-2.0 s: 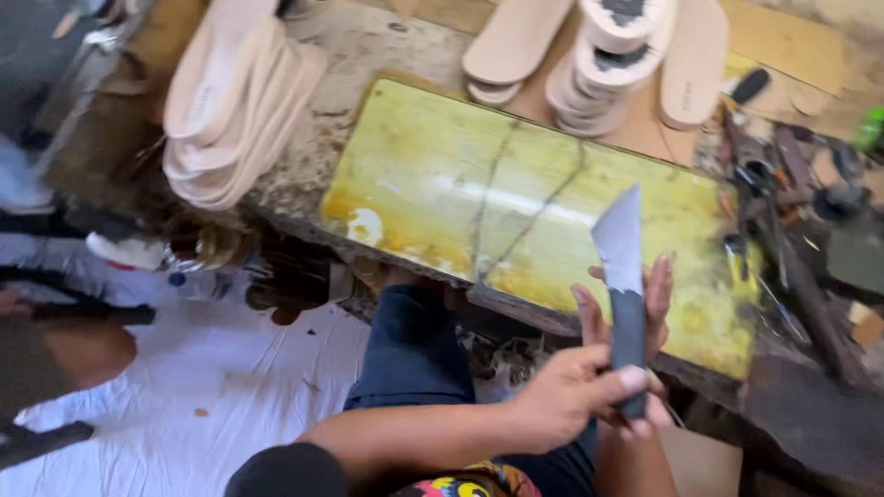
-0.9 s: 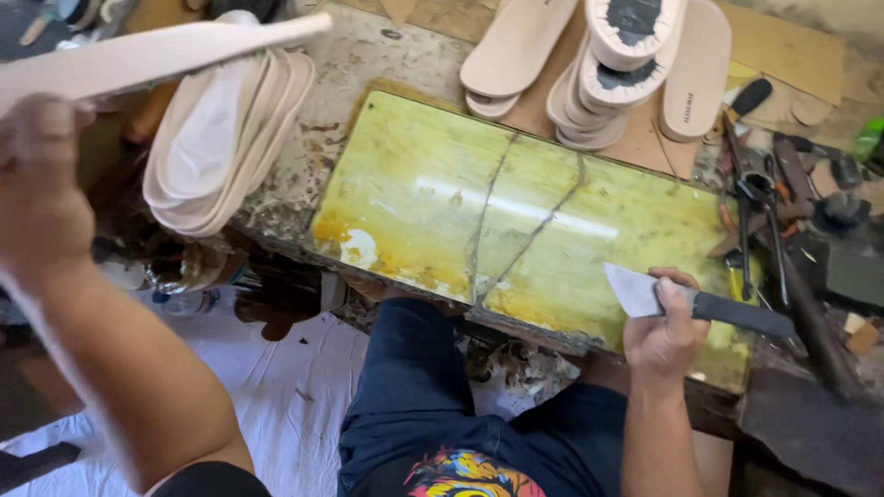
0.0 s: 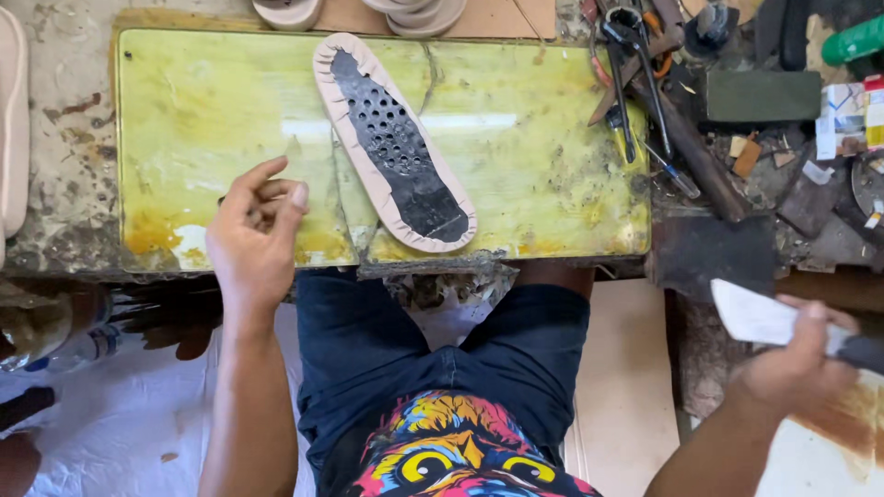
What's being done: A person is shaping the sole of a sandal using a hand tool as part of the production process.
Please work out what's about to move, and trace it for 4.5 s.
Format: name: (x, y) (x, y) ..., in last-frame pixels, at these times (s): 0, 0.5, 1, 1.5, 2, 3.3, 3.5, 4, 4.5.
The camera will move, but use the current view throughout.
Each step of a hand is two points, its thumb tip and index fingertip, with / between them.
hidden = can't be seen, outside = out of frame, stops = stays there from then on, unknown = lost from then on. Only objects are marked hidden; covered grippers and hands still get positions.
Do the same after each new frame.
wide-bladed knife with dark handle: (826, 340) (816, 323) (588, 177) (510, 120) (522, 127) (571, 209) (570, 206) (555, 140) (568, 188)
beige sandal sole with black perforated underside: (394, 145) (389, 148) (403, 142) (404, 142) (403, 142) (405, 149) (410, 155) (369, 151) (355, 183)
left hand: (301, 190)/(284, 164) (403, 135)/(301, 62) (415, 131)/(332, 45) (417, 133)/(335, 46) (416, 129)/(335, 47) (395, 119)/(326, 25) (342, 180)/(448, 121) (353, 211)/(402, 115) (350, 250)/(383, 145)
right hand: (812, 311)/(812, 312) (768, 288)/(769, 286) (523, 179)/(511, 184) (453, 146)/(451, 155) (465, 163)/(464, 170) (502, 215)/(502, 221) (503, 213)/(502, 222) (491, 170)/(489, 179) (500, 195)/(497, 203)

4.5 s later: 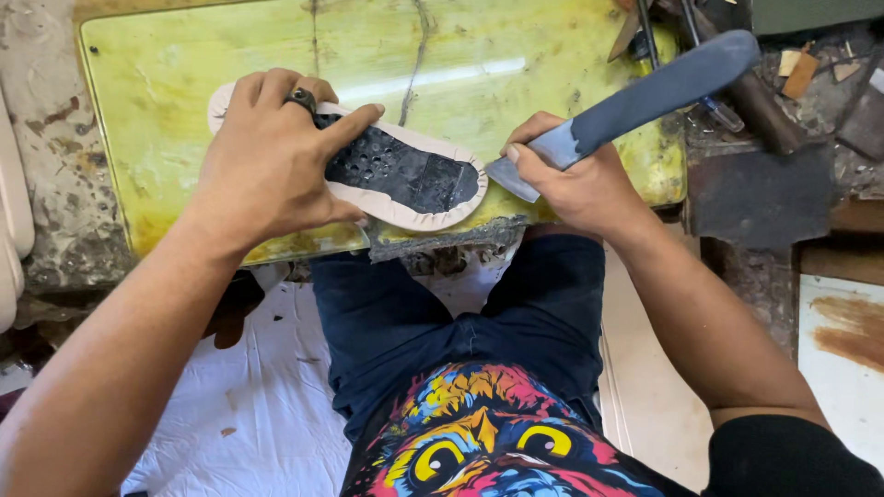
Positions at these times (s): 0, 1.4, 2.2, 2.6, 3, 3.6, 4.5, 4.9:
wide-bladed knife with dark handle: (591, 131) (575, 48) (590, 92) (580, 106) (593, 151) (556, 70) (583, 98) (504, 5)
beige sandal sole with black perforated underside: (352, 155) (369, 185) (412, 235) (424, 245) (441, 257) (431, 226) (436, 227) (423, 178)
left hand: (358, 228)/(377, 107) (422, 231)/(354, 146) (395, 259)/(365, 208) (401, 268)/(382, 226) (420, 280)/(395, 242) (407, 250)/(383, 212) (424, 257)/(388, 222) (428, 283)/(420, 227)
right hand: (513, 149)/(511, 157) (507, 91)/(502, 97) (512, 119)/(509, 128) (513, 141)/(508, 149) (519, 171)/(511, 167) (492, 116)/(485, 124) (497, 140)/(493, 125) (457, 72)/(450, 79)

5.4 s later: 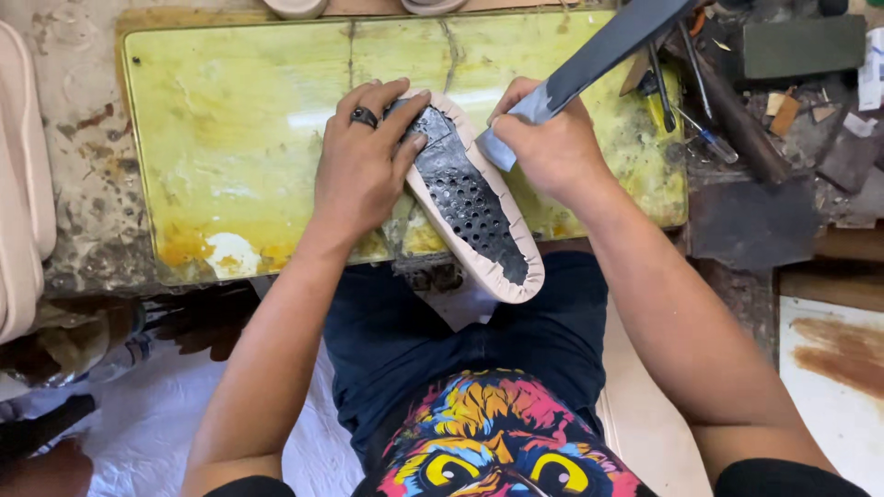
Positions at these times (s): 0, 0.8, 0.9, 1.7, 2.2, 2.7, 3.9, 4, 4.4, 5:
wide-bladed knife with dark handle: (566, 86) (745, 261) (737, 297) (657, 271) (837, 148) (852, 139) (798, 295) (774, 335) (713, 333) (722, 307)
left hand: (421, 135)/(423, 94) (356, 155)/(338, 94) (420, 246)/(451, 262) (643, 374)/(620, 338) (365, 312)/(323, 300) (342, 290)/(326, 281) (328, 310)/(337, 299) (327, 318)/(330, 304) (324, 328)/(312, 309) (377, 319)/(351, 307)
right hand: (503, 124)/(498, 135) (667, 229)/(670, 222) (675, 245)/(676, 236) (641, 295)/(673, 247) (816, 163)/(830, 131) (850, 162)/(840, 132) (801, 330)/(808, 298) (801, 355)/(783, 332) (715, 341)/(686, 349) (699, 324)/(730, 312)

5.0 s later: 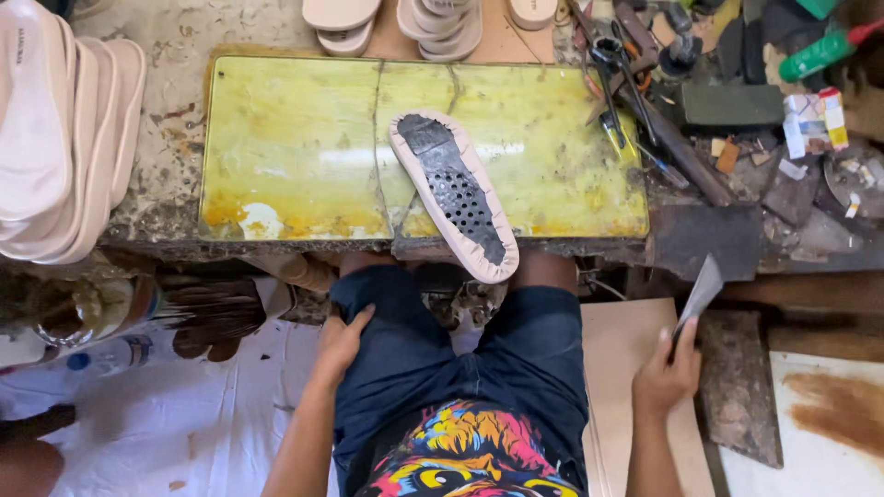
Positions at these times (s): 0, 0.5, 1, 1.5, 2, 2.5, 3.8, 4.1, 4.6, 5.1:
wide-bladed knife with dark handle: (687, 318) (614, 260) (561, 193) (576, 157) (578, 198) (620, 148) (516, 81) (515, 82) (534, 96) (552, 128)
beige sandal sole with black perforated underside: (453, 193) (453, 193) (453, 193) (453, 193) (452, 182) (416, 123) (427, 137) stops
left hand: (371, 306)/(349, 301) (471, 357)/(494, 316) (586, 282)/(593, 286) (409, 154)/(394, 133) (424, 138)/(383, 91) (375, 70)/(371, 70) (412, 87)/(364, 49) (414, 87)/(368, 49) (408, 87)/(362, 51) (407, 91)/(360, 53)
right hand: (668, 334)/(694, 322) (612, 284)/(604, 277) (545, 218)/(600, 165) (554, 155)/(537, 172) (515, 211)/(517, 201) (553, 156)/(547, 155) (467, 119)/(471, 123) (466, 117)/(470, 123) (479, 133)/(483, 140) (490, 155)/(491, 158)

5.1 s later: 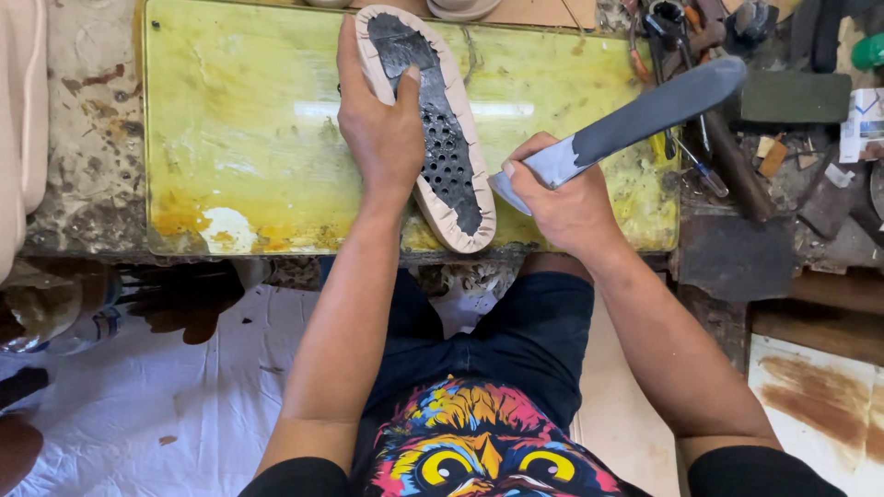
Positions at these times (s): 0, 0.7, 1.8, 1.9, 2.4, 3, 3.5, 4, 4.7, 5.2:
wide-bladed knife with dark handle: (594, 142) (603, 227) (597, 174) (599, 176) (611, 203) (607, 250) (622, 178) (597, 135) (610, 187) (561, 64)
beige sandal sole with black perforated underside: (430, 128) (425, 126) (374, 169) (374, 172) (363, 206) (370, 261) (390, 244) (432, 273) (453, 286) (471, 231)
left hand: (410, 73)/(347, 20) (404, 70)/(338, 22) (408, 241)/(425, 139) (408, 242)/(425, 141) (419, 261)/(412, 162) (438, 283)/(396, 209) (453, 264)/(388, 205) (441, 238)/(420, 198) (452, 259)/(427, 228) (456, 210)/(422, 180)
right hand: (513, 168)/(513, 171) (520, 223)/(523, 222) (515, 197)/(511, 200) (516, 196)/(513, 202) (526, 213)/(522, 215) (524, 238)/(523, 244) (529, 188)/(525, 185) (520, 160)/(516, 165) (518, 201)/(512, 198) (505, 115)/(504, 119)

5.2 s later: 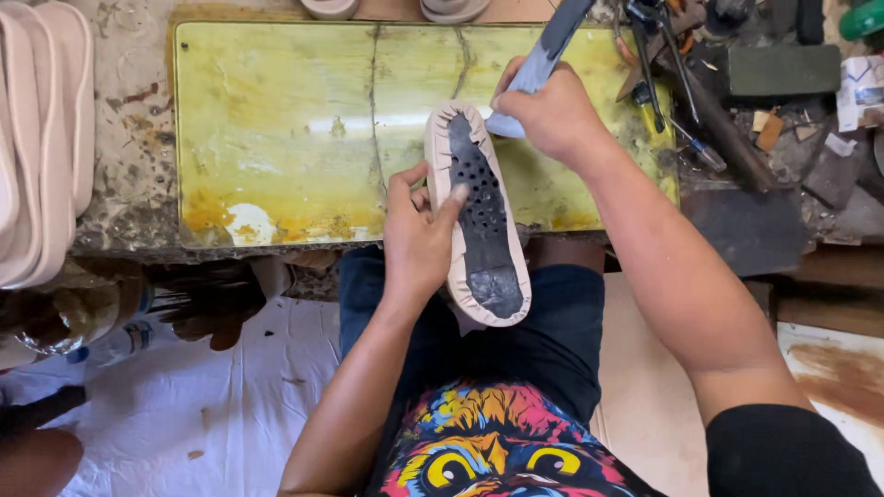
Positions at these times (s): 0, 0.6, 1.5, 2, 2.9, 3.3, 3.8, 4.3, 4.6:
wide-bladed knife with dark handle: (550, 48) (570, 107) (661, 204) (593, 208) (847, 139) (809, 135) stops
beige sandal sole with black perforated underside: (478, 214) (484, 216) (481, 216) (481, 218) (481, 218) (488, 216) outside (412, 175) (457, 231)
left hand: (461, 190)/(429, 168) (445, 125)/(440, 121) (443, 131)/(418, 106) (644, 284)/(647, 246) (455, 320)/(461, 318) (485, 297)/(489, 268) (269, 107)/(235, 58) (303, 262)/(320, 216) (333, 233)/(298, 155)
right hand: (502, 101)/(501, 105) (503, 134)/(501, 146) (576, 158)/(582, 157) (556, 135)/(568, 122) (810, 143)/(826, 147) (866, 173)/(866, 181) (614, 308)/(616, 311) (623, 312)/(617, 277) (501, 293)/(494, 257)

